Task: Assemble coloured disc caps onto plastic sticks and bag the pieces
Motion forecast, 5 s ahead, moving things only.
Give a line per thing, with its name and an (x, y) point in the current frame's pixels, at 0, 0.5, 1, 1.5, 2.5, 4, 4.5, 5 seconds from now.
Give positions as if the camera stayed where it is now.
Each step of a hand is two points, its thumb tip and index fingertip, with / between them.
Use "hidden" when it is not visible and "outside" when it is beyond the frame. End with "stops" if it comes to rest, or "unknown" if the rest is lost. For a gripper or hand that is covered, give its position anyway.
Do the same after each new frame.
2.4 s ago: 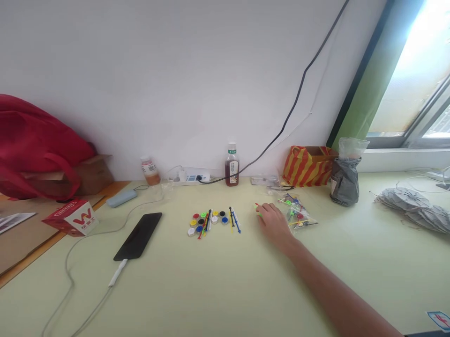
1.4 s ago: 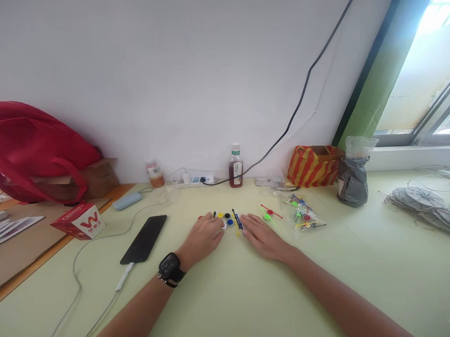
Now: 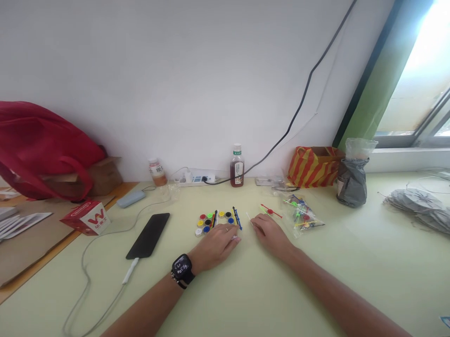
white plastic stick: (249, 219) (251, 222) (251, 217) (237, 233) (240, 236) (241, 230) stops
left hand: (239, 240)/(243, 235) (240, 241)/(245, 233) (242, 234)/(239, 227) (247, 240)/(245, 225) (244, 239)/(245, 236) (240, 232)/(239, 226) stops
right hand: (257, 226)/(251, 228) (259, 225)/(255, 231) (255, 220)/(250, 219) (247, 233)/(249, 239) (250, 232)/(249, 229) (252, 225)/(260, 242) (247, 235)/(244, 226) (248, 230)/(256, 242)

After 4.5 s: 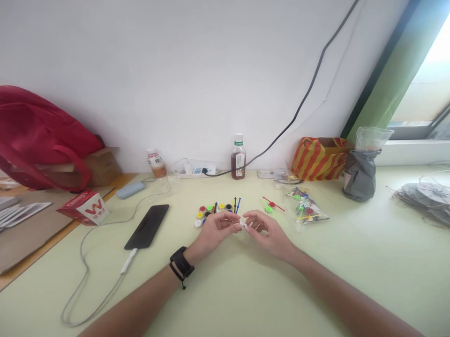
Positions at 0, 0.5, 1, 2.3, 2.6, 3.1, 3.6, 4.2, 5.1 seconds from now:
white disc cap: (243, 222) (242, 222) (244, 226) (266, 210) stops
white plastic stick: (244, 223) (243, 222) (242, 225) (265, 207) stops
blue plastic stick: (238, 206) (238, 206) (238, 206) (238, 206) (238, 206) (247, 218) (247, 224) (242, 220) (242, 229)
left hand: (243, 227)/(241, 221) (241, 226)/(238, 220) (244, 233)/(242, 223) (234, 230)/(241, 224) (237, 233)/(242, 225) (233, 228)/(243, 224) (244, 234)/(243, 231) (245, 231)/(246, 218) (245, 233)/(244, 228)
right hand: (247, 228)/(244, 219) (249, 224)/(257, 236) (246, 226)/(247, 228) (244, 235)/(238, 217) (242, 238)/(238, 213) (250, 228)/(243, 222) (255, 224)/(253, 229) (252, 219)/(246, 221) (249, 224)/(248, 215)

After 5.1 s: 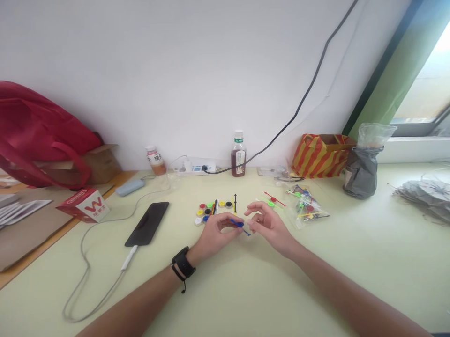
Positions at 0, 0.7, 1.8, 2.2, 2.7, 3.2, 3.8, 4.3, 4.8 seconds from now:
blue disc cap: (240, 225) (240, 228) (241, 222) (242, 222) (259, 202) (257, 223) (259, 211) stops
blue plastic stick: (240, 227) (243, 227) (243, 226) (244, 222) (259, 201) (253, 219) (258, 207) stops
yellow disc cap: (221, 204) (221, 204) (221, 204) (221, 204) hidden hidden hidden (232, 229) (233, 232)
yellow plastic stick: (235, 209) (235, 209) (235, 209) (235, 209) (235, 209) (235, 209) (235, 209) (235, 209) (243, 220)
left hand: (243, 230)/(243, 226) (243, 234)/(241, 230) (241, 224)/(239, 219) (241, 228)/(239, 222) (230, 216)/(231, 207) (224, 218)/(227, 207) (233, 227)/(237, 227) (236, 232)/(237, 231) (239, 237)/(238, 233)
right hand: (248, 222)/(246, 212) (247, 218)/(246, 216) (247, 220)/(251, 229) (243, 225)/(245, 230) (262, 207)/(259, 207) (259, 223)/(259, 229) (263, 211)/(260, 212) (241, 232)/(234, 222) (247, 227)/(243, 225)

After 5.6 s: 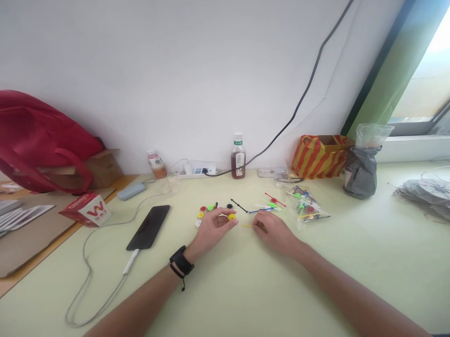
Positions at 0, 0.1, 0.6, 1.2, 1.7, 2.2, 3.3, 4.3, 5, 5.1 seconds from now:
yellow disc cap: (232, 217) (231, 215) (230, 216) (231, 216) (242, 228) (241, 227) (238, 230) (238, 224) stops
yellow plastic stick: (249, 225) (248, 225) (247, 220) (256, 210) (250, 224) (247, 226) (242, 229) (240, 229) (242, 225) (243, 230)
left hand: (238, 223)/(236, 216) (237, 220)/(236, 213) (235, 218)/(235, 213) (235, 219)/(236, 213) (249, 241)/(252, 226) (246, 233)/(251, 225) (244, 234)/(246, 232) (239, 224)/(240, 219) stops
right hand: (258, 227)/(258, 231) (258, 226)/(257, 230) (261, 222)/(261, 225) (259, 211)/(258, 217) (248, 224)/(252, 225) (246, 226)/(247, 231) (248, 230)/(244, 229) (252, 224)/(248, 203) (247, 226)/(243, 217) (246, 229)/(241, 220)

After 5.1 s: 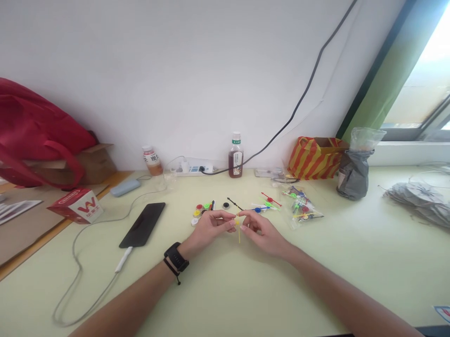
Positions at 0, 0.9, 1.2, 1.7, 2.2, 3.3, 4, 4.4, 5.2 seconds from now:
yellow disc cap: (238, 223) (235, 221) (235, 222) (235, 223) (236, 222) (237, 223) (261, 201) (261, 203) (260, 208)
yellow plastic stick: (239, 228) (236, 227) (237, 223) (237, 226) (237, 228) (239, 227) (263, 202) (256, 221) (259, 207)
black disc cap: (226, 205) (226, 205) (226, 205) (226, 205) (226, 205) (226, 205) (226, 205) (226, 205) (232, 225)
left hand: (235, 224)/(237, 219) (235, 222)/(236, 220) (235, 221)/(236, 219) (234, 221)/(236, 218) (235, 222)/(237, 219) (236, 224)/(236, 220) (233, 225)/(236, 209) (233, 229)/(233, 209) (234, 230)/(238, 225)
right hand: (242, 227)/(238, 218) (247, 222)/(252, 232) (247, 228)/(243, 203) (246, 225)/(254, 195) (243, 224)/(246, 225) (241, 223)/(246, 229) (263, 205)/(261, 206) (258, 225)/(260, 229) (246, 227)/(239, 219)

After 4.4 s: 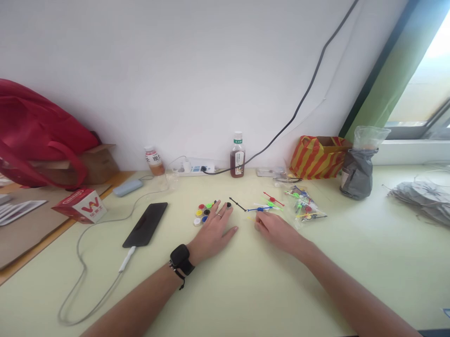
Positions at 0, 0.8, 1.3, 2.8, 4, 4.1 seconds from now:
yellow plastic stick: (258, 221) (261, 206) stops
black disc cap: (229, 205) (234, 224) (235, 223) (238, 226) stops
black plastic stick: (238, 204) (238, 204) (241, 230) (246, 229) (245, 225) (245, 225)
left hand: (235, 229)/(235, 209) (236, 230)/(241, 225) (239, 226)/(241, 223) stops
right hand: (260, 224)/(262, 229) (248, 227)/(241, 219) (249, 228)/(244, 229) (256, 228)/(256, 230) (248, 227)/(248, 228) (249, 226)/(248, 227)

